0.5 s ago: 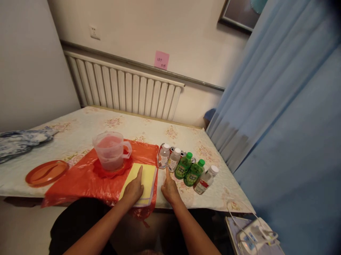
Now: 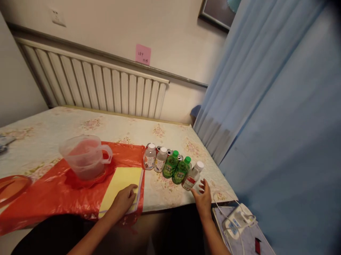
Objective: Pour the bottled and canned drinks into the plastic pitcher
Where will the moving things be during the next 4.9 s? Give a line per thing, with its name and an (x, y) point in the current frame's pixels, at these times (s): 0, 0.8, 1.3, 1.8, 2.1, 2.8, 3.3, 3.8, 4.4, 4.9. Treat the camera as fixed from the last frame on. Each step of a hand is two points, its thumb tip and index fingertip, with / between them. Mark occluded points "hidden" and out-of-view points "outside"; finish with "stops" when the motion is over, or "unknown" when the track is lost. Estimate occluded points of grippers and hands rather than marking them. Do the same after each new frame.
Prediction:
clear bottle with red label: (192, 177) (178, 195) (131, 187) (115, 142) (113, 137) (92, 129) (88, 132) (102, 148) (111, 178) (91, 191)
white bottle cap: (200, 165) (179, 177) (93, 175) (63, 213) (65, 212) (63, 211) (62, 212) (51, 194) (67, 180) (45, 190)
left hand: (133, 193)/(137, 187) (160, 188)/(161, 173) (105, 174)/(111, 165) (73, 208)/(82, 199) (74, 209)/(83, 200) (70, 209)/(82, 201) (70, 210)/(80, 199) (66, 192)/(70, 187) (80, 182)/(84, 171) (69, 187)/(75, 180)
right hand: (192, 187)/(201, 179) (176, 202)/(179, 188) (131, 197)/(133, 181) (124, 146)/(122, 137) (123, 135)/(119, 130) (97, 122)/(96, 121) (97, 128)/(95, 126) (113, 157)/(111, 147) (119, 186)/(115, 170) (104, 201)/(103, 177)

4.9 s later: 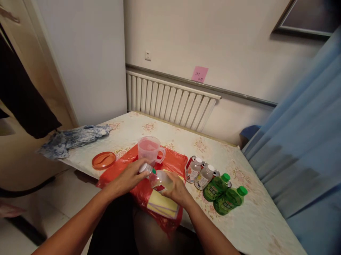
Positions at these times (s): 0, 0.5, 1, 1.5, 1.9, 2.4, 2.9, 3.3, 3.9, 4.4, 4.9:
clear bottle with red label: (160, 181) (122, 146) (143, 131) (145, 134) (145, 131) stops
white bottle cap: (144, 169) (119, 131) (144, 121) (147, 125) stops
green tea bottle: (229, 201) (229, 201) (229, 201) (229, 201) (229, 201) (229, 201) (229, 201) (234, 197) (205, 204) (175, 173) (167, 141)
green bottle cap: (242, 191) (242, 191) (242, 191) (242, 191) (242, 191) (242, 191) (242, 191) (243, 187) (201, 190) (150, 171) (135, 193)
left hand: (149, 172)/(152, 167) (121, 135)/(122, 131) (143, 124)/(145, 122) (147, 128)/(148, 124) (146, 128)/(145, 121) (143, 126)/(143, 122) (167, 188)/(166, 186) (175, 196)/(175, 194) (197, 197)/(204, 183) (155, 174)/(157, 169) (138, 192)/(142, 189)
right hand: (161, 193)/(162, 172) (166, 191)/(166, 181) (168, 191)/(166, 186) (168, 192)/(166, 187) (169, 192)/(166, 186) (169, 191)/(166, 184) (214, 212)/(219, 210) (222, 196)/(234, 199) (198, 208)/(203, 194) (178, 183)/(177, 168) (178, 142)/(173, 135)

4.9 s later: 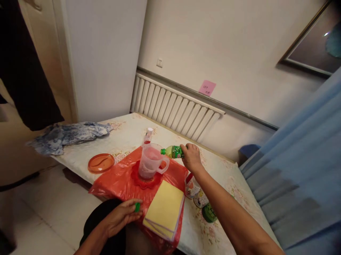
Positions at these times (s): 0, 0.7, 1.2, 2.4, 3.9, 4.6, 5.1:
green tea bottle: (176, 152) (173, 144) (172, 144) (174, 145) (158, 197) (134, 146) (137, 144)
green bottle cap: (137, 208) (136, 206) (137, 205) (136, 206) (148, 187) hidden hidden
left hand: (138, 206)/(142, 201) (136, 207)/(139, 201) (137, 206)/(140, 201) (136, 207)/(138, 202) (150, 191)/(152, 187) (134, 137)/(134, 135) unknown
right hand: (185, 154)/(181, 146) (172, 148)/(172, 140) (171, 144)/(170, 140) (177, 142)/(174, 139) (160, 209)/(163, 186) (163, 210)/(161, 203) (165, 212)/(161, 204)

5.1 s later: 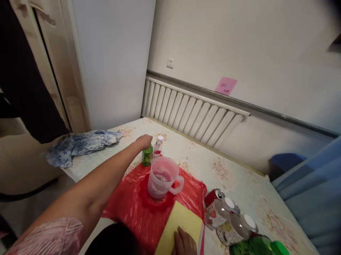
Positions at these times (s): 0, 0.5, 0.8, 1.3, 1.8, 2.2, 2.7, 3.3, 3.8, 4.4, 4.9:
green tea bottle: (255, 248) (255, 248) (255, 248) (255, 248) (255, 248) (256, 245) (236, 246) (203, 248) (200, 176) (194, 163) (191, 159)
green bottle cap: (280, 249) (280, 249) (280, 249) (280, 249) (280, 249) (282, 244) (263, 254) outside outside outside outside
right hand: (180, 245)/(175, 233) (180, 246)/(175, 233) (180, 247)/(174, 233) (182, 249)/(177, 234) outside (247, 246)/(262, 249) unknown

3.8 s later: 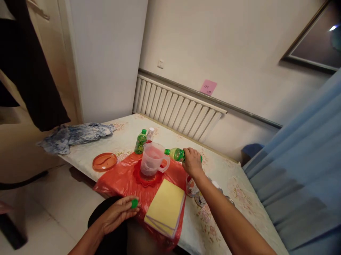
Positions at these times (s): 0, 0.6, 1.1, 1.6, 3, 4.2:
green tea bottle: (181, 155) (177, 145) (174, 142) (174, 142) (169, 178) (159, 196)
green bottle cap: (134, 203) (132, 202) (133, 202) (133, 202) (154, 171) (150, 183)
left hand: (134, 202)/(137, 198) (132, 202)/(135, 197) (133, 202)/(136, 197) (133, 202)/(136, 196) (153, 176)/(155, 170) (151, 186)/(155, 183)
right hand: (186, 160)/(183, 151) (177, 147)/(174, 142) (173, 144)/(170, 141) (172, 143)/(168, 141) (175, 186)/(169, 177) (161, 207)/(158, 196)

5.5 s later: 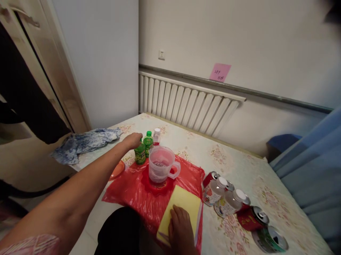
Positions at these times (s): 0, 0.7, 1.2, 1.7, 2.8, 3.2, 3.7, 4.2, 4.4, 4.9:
clear bottle with white and yellow label: (229, 203) (229, 203) (229, 203) (230, 201) (220, 241) (201, 226) (191, 173) (185, 155) (183, 153) (182, 148)
white bottle cap: (240, 195) (240, 195) (240, 195) (241, 192) (220, 231) (195, 225) (142, 217) (135, 226) stops
left hand: (139, 142)/(142, 139) (137, 143)/(138, 133) (156, 204)/(157, 196) (160, 221)/(162, 217) (217, 240)/(227, 220) (194, 221)/(192, 212) (145, 206)/(145, 210) (138, 216)/(143, 215) stops
right hand: (175, 223)/(169, 212) (175, 223)/(169, 211) (179, 226)/(177, 214) (229, 207)/(238, 207) (211, 242)/(218, 220) (200, 236)/(200, 210) (195, 182)/(193, 165) (194, 158)/(187, 147) (191, 153)/(184, 146) (180, 149)/(176, 146)

